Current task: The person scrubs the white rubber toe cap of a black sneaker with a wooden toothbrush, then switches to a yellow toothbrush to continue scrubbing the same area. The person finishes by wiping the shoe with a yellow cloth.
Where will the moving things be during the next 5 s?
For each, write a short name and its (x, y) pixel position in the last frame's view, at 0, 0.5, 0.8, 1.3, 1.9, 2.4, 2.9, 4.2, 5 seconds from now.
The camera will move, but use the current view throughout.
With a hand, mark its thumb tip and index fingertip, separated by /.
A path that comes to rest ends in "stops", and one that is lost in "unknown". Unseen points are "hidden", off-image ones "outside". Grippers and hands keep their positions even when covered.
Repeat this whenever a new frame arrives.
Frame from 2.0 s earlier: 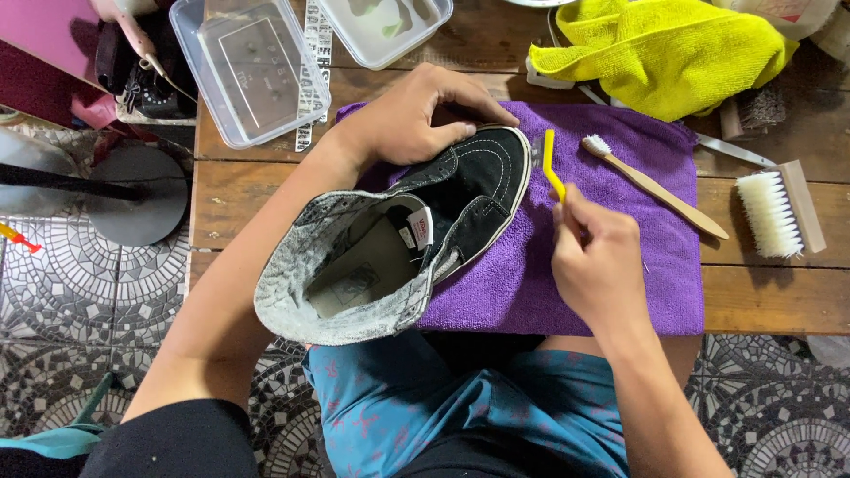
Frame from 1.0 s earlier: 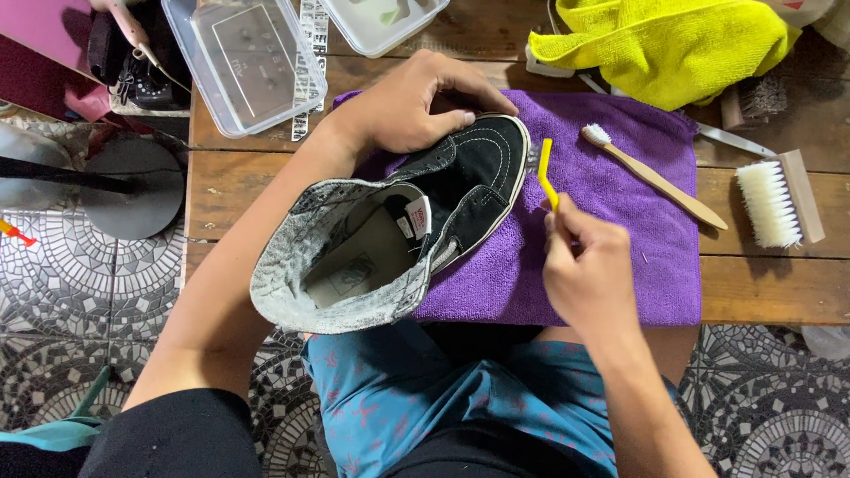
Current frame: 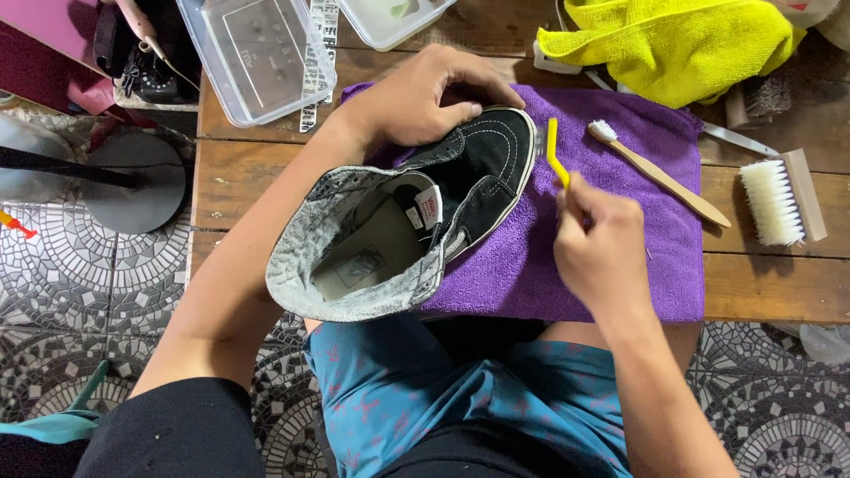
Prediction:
yellow toothbrush: (562, 174) (554, 198) (551, 194) (605, 153) (582, 159) (573, 145) (572, 140) (564, 168) (570, 147)
right hand: (564, 198)/(559, 223) (553, 222)/(546, 240) (552, 215)/(544, 225) (598, 164)/(605, 145) (552, 177)/(594, 165) (544, 165)/(583, 150) (547, 160)/(583, 146) (537, 184)/(577, 173) (545, 164)/(588, 150)

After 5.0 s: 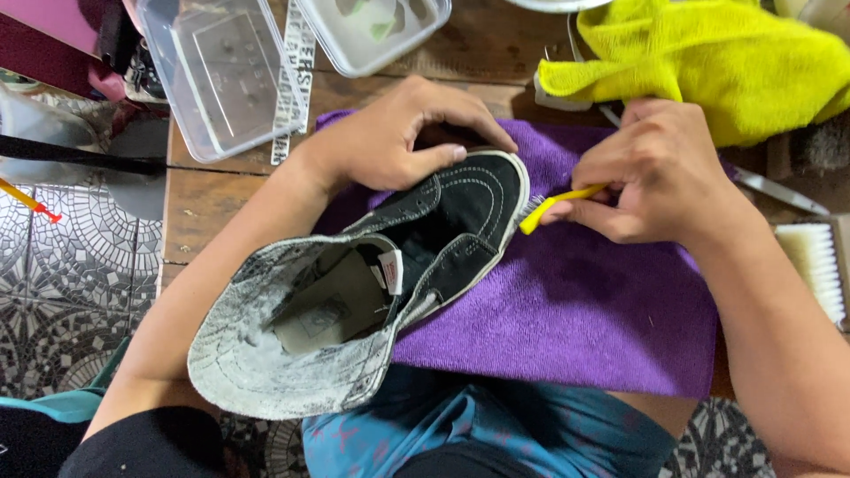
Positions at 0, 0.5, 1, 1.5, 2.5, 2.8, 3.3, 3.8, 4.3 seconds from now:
yellow toothbrush: (568, 197) (569, 194) (558, 208) (559, 211) (574, 184) (584, 171) (630, 134) outside outside
right hand: (537, 215)/(590, 201) (538, 213)/(578, 198) (530, 222)/(592, 216) (526, 226)/(584, 216) (538, 200)/(600, 198) (546, 191)/(604, 193) (606, 140)/(616, 136) outside/(650, 0) (645, 4)/outside

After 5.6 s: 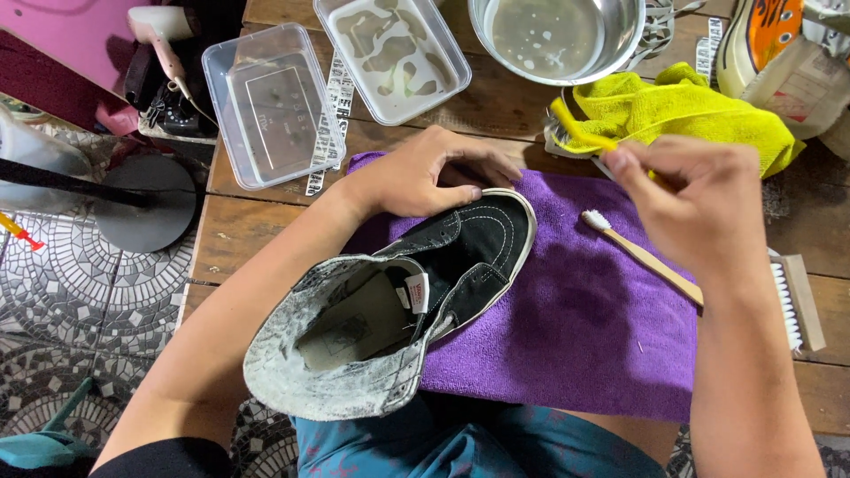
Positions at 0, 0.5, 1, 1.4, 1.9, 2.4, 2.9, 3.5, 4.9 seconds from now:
yellow toothbrush: (598, 142) (565, 197) (552, 201) (552, 203) (556, 210) (546, 201) stops
left hand: (480, 190)/(520, 180) (485, 192)/(526, 164) (503, 190)/(526, 166) (493, 188)/(530, 165) (494, 189)/(525, 166) (489, 190)/(525, 167) (486, 192)/(528, 160) stops
right hand: (607, 152)/(602, 153) (580, 219)/(551, 186) (565, 219)/(547, 193) (572, 219)/(552, 194) (581, 233)/(557, 206) (568, 214)/(546, 220) (574, 219)/(547, 209) (565, 218)/(544, 215) (544, 211)/(542, 203)

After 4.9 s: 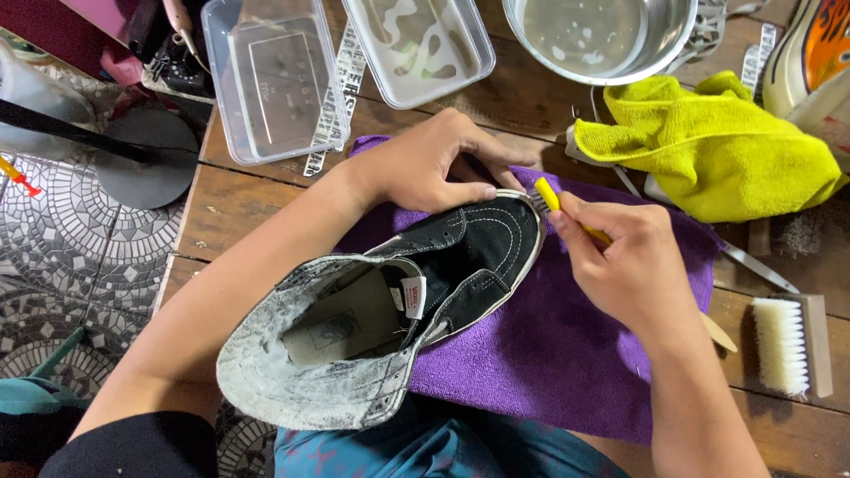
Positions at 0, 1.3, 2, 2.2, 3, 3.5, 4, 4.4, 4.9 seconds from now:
right hand: (555, 217)/(554, 207) (558, 214)/(547, 208) (556, 223)/(562, 239) (555, 215)/(561, 238) (563, 233)/(559, 229) (556, 219)/(563, 240) (557, 224)/(553, 223) (559, 226)/(554, 228) (556, 226)/(560, 244)

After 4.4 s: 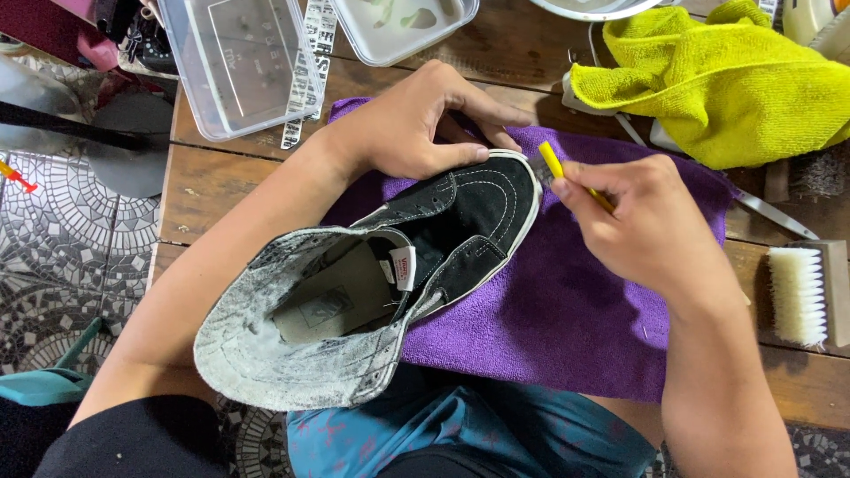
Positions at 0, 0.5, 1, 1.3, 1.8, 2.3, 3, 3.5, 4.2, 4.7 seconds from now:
yellow toothbrush: (558, 173) (552, 171) (553, 185) (553, 187) (544, 167) (556, 180) (553, 214) (554, 205) (549, 216) (553, 199)
black high-top sneaker: (384, 268) (382, 266) (382, 266) (385, 266) (388, 262) (393, 257) (392, 257) (395, 253) stops
right hand: (557, 187)/(552, 189) (554, 187)/(559, 206) (555, 201)/(577, 234) (555, 203)/(575, 229) (551, 187)/(575, 220) (558, 203)/(582, 235) (545, 231)/(567, 272) (547, 221)/(569, 268) (540, 233)/(553, 273) (546, 213)/(564, 261)

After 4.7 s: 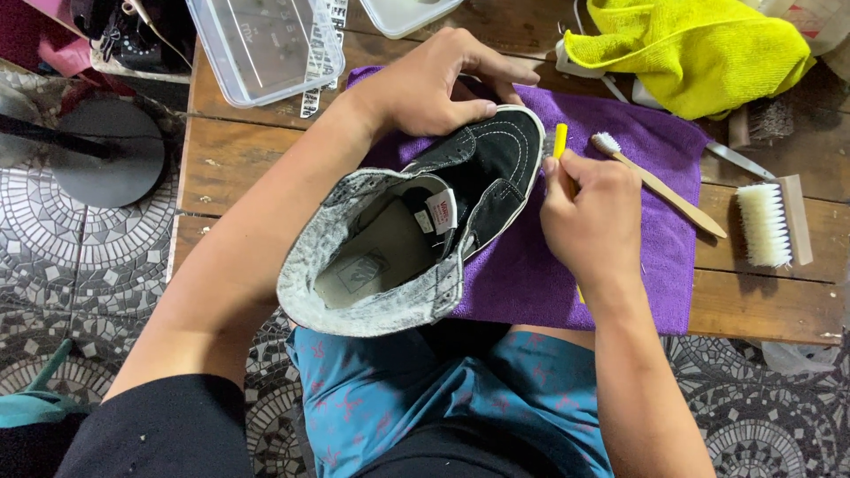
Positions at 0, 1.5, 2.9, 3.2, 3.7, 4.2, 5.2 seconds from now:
yellow toothbrush: (558, 151) (556, 168) (556, 155) (555, 159) (555, 160) (552, 176) (556, 156)
right hand: (551, 166)/(571, 206) (548, 182)/(561, 220) (548, 167)/(564, 208) (547, 172)/(563, 213) (546, 171)/(563, 212) (543, 187)/(555, 227) (550, 165)/(571, 207)

